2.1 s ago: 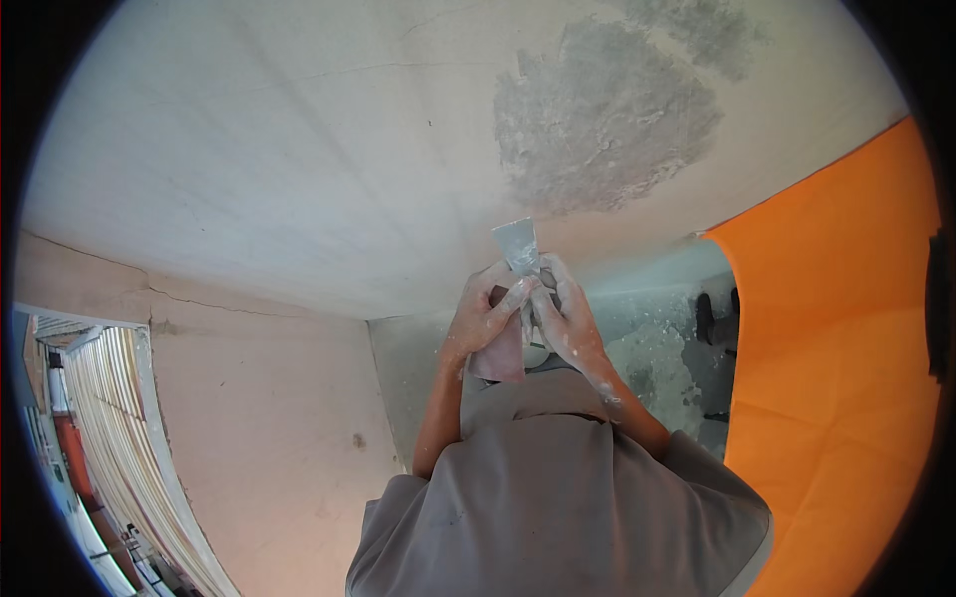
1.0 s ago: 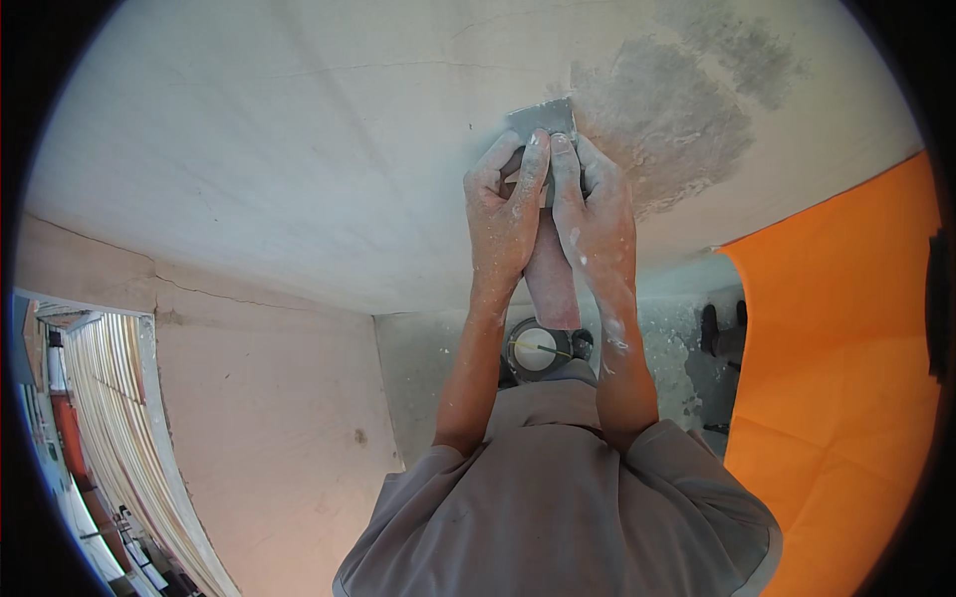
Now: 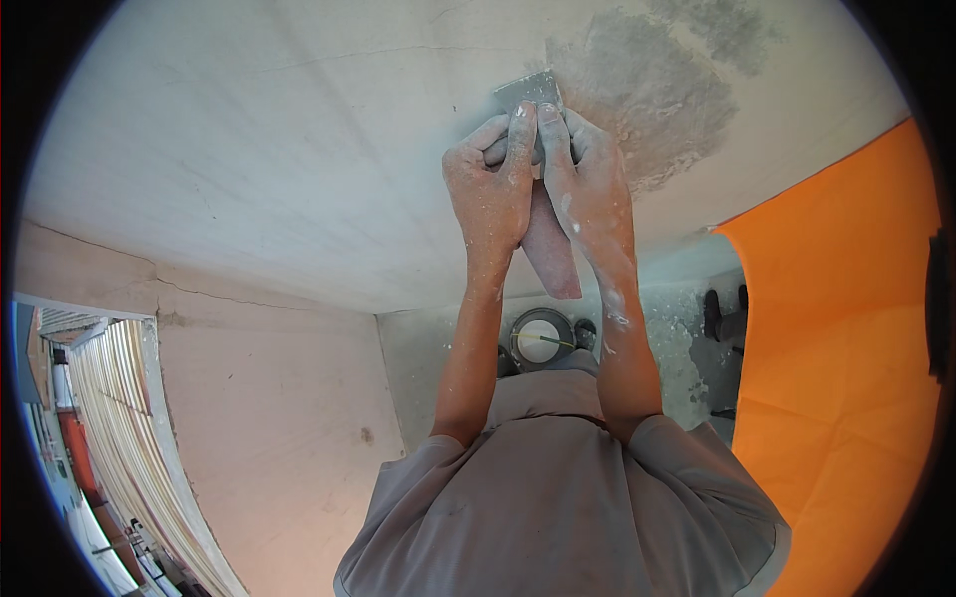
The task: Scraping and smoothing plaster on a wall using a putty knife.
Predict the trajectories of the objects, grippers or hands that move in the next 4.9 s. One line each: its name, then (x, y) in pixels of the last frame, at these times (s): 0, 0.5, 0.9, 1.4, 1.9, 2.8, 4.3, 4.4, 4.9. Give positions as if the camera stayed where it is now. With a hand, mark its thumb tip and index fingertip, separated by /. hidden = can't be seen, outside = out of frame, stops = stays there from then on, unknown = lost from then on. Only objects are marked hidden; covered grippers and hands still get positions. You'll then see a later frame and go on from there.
folded reddish sandpaper: (550, 245) (540, 239) (551, 244) (558, 238) (570, 236) (580, 234) (554, 234) (553, 240) (542, 226)
right hand: (550, 107)/(540, 132) (548, 109)/(540, 136) (552, 109)/(544, 138) (556, 104)/(550, 138) (558, 96)/(558, 128) (549, 106)/(559, 140) (549, 109)/(545, 139) stops

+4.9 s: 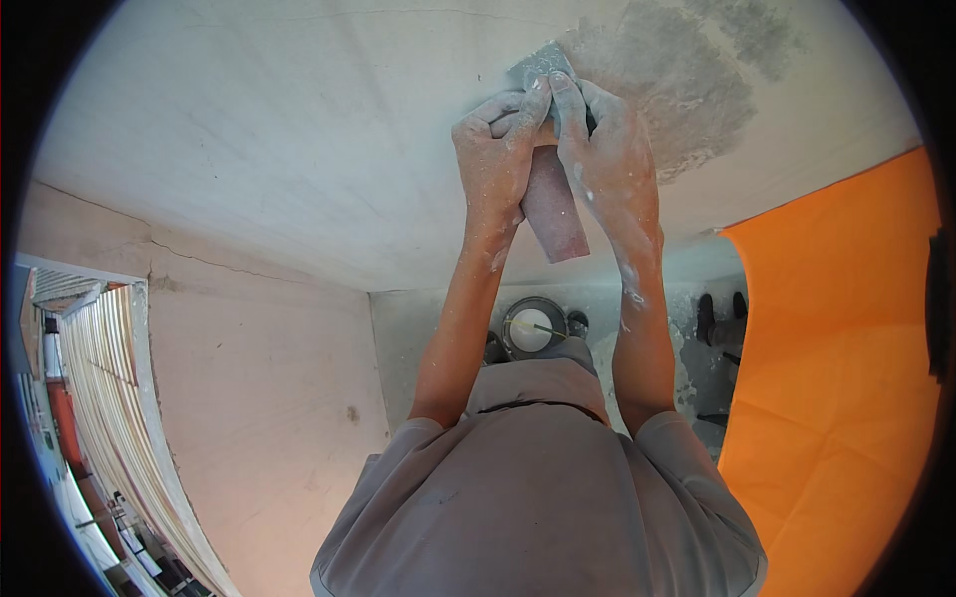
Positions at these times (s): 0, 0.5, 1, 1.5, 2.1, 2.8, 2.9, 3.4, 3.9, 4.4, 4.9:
metal putty knife: (551, 88) (538, 81) (546, 84) (551, 88) (560, 81) (557, 76) (558, 95) (529, 224) (546, 209) (535, 189) (536, 188)
folded reddish sandpaper: (553, 206) (549, 201) (562, 202) (568, 203) (572, 198) (571, 200) (572, 206) (520, 275) (539, 293) (533, 272) (538, 269)
left hand: (543, 92)/(548, 109) (531, 84)/(540, 99) (538, 78)/(541, 98) (545, 78)/(547, 100) (555, 71)/(554, 97) (551, 75)/(555, 107) (553, 80)/(556, 110) (519, 193)/(521, 211) (545, 213)/(547, 223) (540, 189)/(542, 203) (539, 185)/(547, 197)
right hand: (562, 86)/(562, 113) (551, 80)/(549, 110) (559, 75)/(548, 109) (563, 77)/(554, 114) (572, 72)/(563, 109) (569, 76)/(564, 114) (572, 80)/(568, 117) (555, 240)/(543, 253) (556, 227)/(545, 234) (542, 210)/(535, 236) (548, 204)/(541, 219)

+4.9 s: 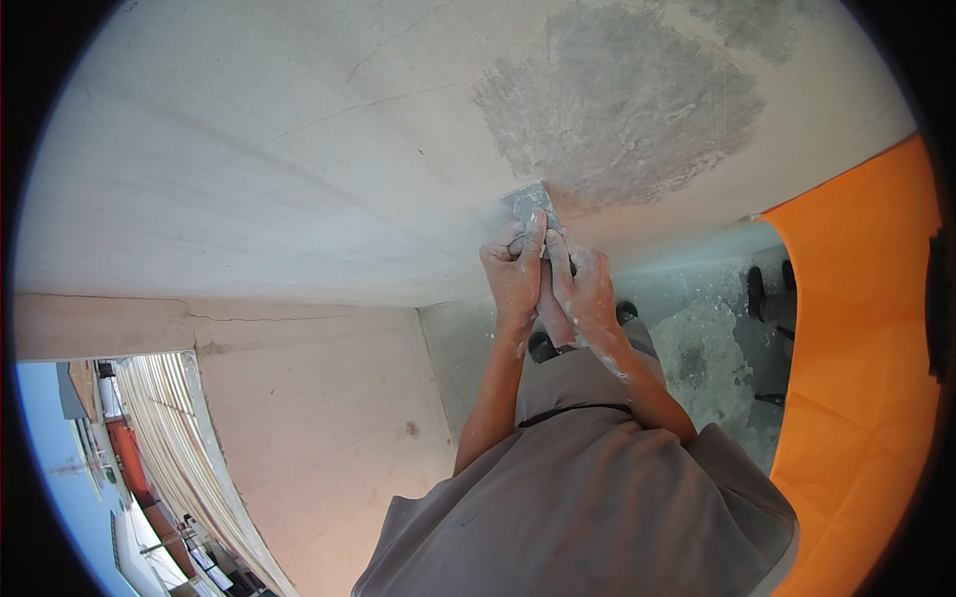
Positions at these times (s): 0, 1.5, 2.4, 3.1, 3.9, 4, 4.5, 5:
metal putty knife: (539, 219) (555, 237) (559, 250) (540, 196) (533, 191) (526, 188) (532, 191) (534, 196)
folded reddish sandpaper: (551, 306) (505, 351) (511, 339) (542, 293) (549, 290) (545, 286) (553, 286) (559, 291)
left hand: (540, 216)/(553, 227) (482, 280)/(508, 282) (501, 257)/(520, 252) (533, 191)/(541, 193) stops
right hand: (552, 237)/(551, 250) (569, 260)/(577, 262) (567, 272)/(561, 291) (553, 221)/(547, 221) (543, 212)/(536, 221) stops

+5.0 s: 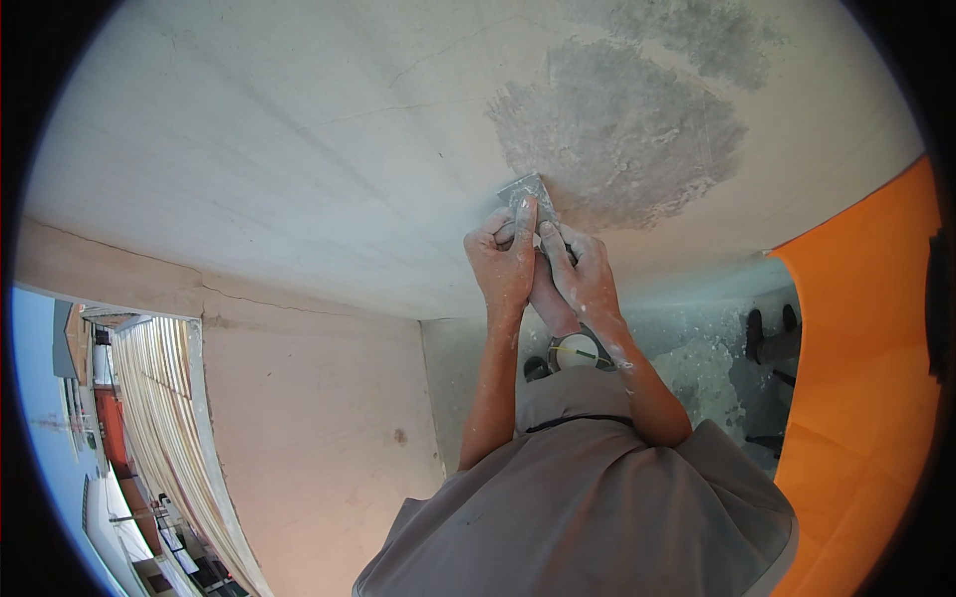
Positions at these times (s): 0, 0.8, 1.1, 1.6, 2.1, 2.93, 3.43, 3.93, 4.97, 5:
metal putty knife: (536, 210) (534, 199) (539, 195) (537, 190) (522, 198) (522, 198) (576, 249) (589, 276) (585, 264) (585, 266)
folded reddish sandpaper: (551, 298) (545, 290) (556, 290) (557, 284) (543, 297) (524, 289) (569, 314) (583, 334) (581, 318) (581, 322)
left hand: (529, 202)/(537, 209) (521, 183)/(537, 194) (525, 186)/(544, 200) (514, 182)/(538, 190) (509, 192)/(522, 208) (516, 186)/(517, 204) (575, 241)/(568, 252) (590, 273)/(586, 279) (587, 257)/(586, 267) (587, 257)/(587, 268)
right hand: (544, 224)/(541, 236) (542, 215)/(538, 227) (552, 216)/(553, 226) (552, 221)/(554, 217) (530, 221)/(526, 231) (523, 215)/(516, 240) (571, 262)/(544, 281) (593, 285)/(577, 305) (579, 280)/(563, 295) (582, 280)/(571, 294)

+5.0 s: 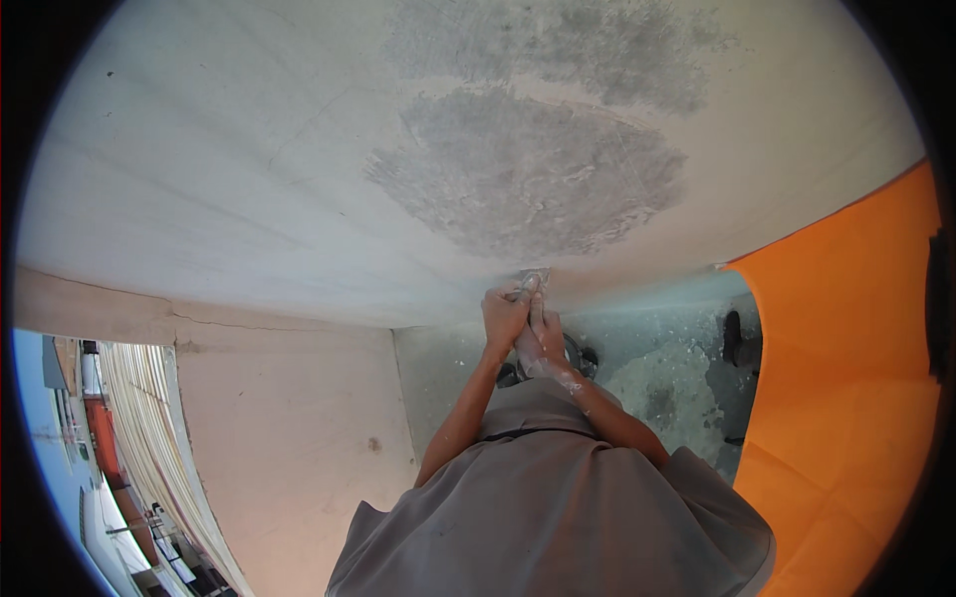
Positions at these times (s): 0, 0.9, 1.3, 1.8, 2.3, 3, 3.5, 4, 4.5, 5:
right hand: (533, 301)/(525, 314) (537, 299)/(525, 308) (513, 305)/(500, 299) (545, 296)/(541, 312) (538, 297)/(528, 313) (545, 294)/(541, 308) (529, 294)/(503, 311) (545, 295)/(543, 308) (535, 296)/(521, 318) (548, 295)/(550, 308)

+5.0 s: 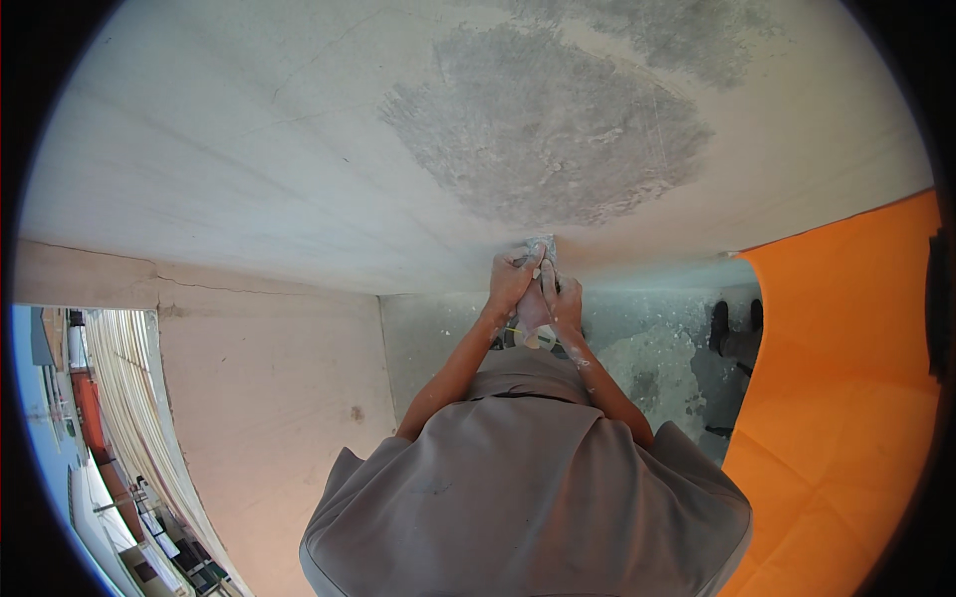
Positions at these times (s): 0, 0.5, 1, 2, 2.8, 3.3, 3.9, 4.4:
right hand: (546, 265)/(547, 279) (532, 263)/(518, 276) (545, 263)/(540, 280) (546, 265)/(545, 279) (541, 258)/(536, 274) (552, 256)/(549, 276) (546, 249)/(543, 267) (545, 270)/(545, 280)

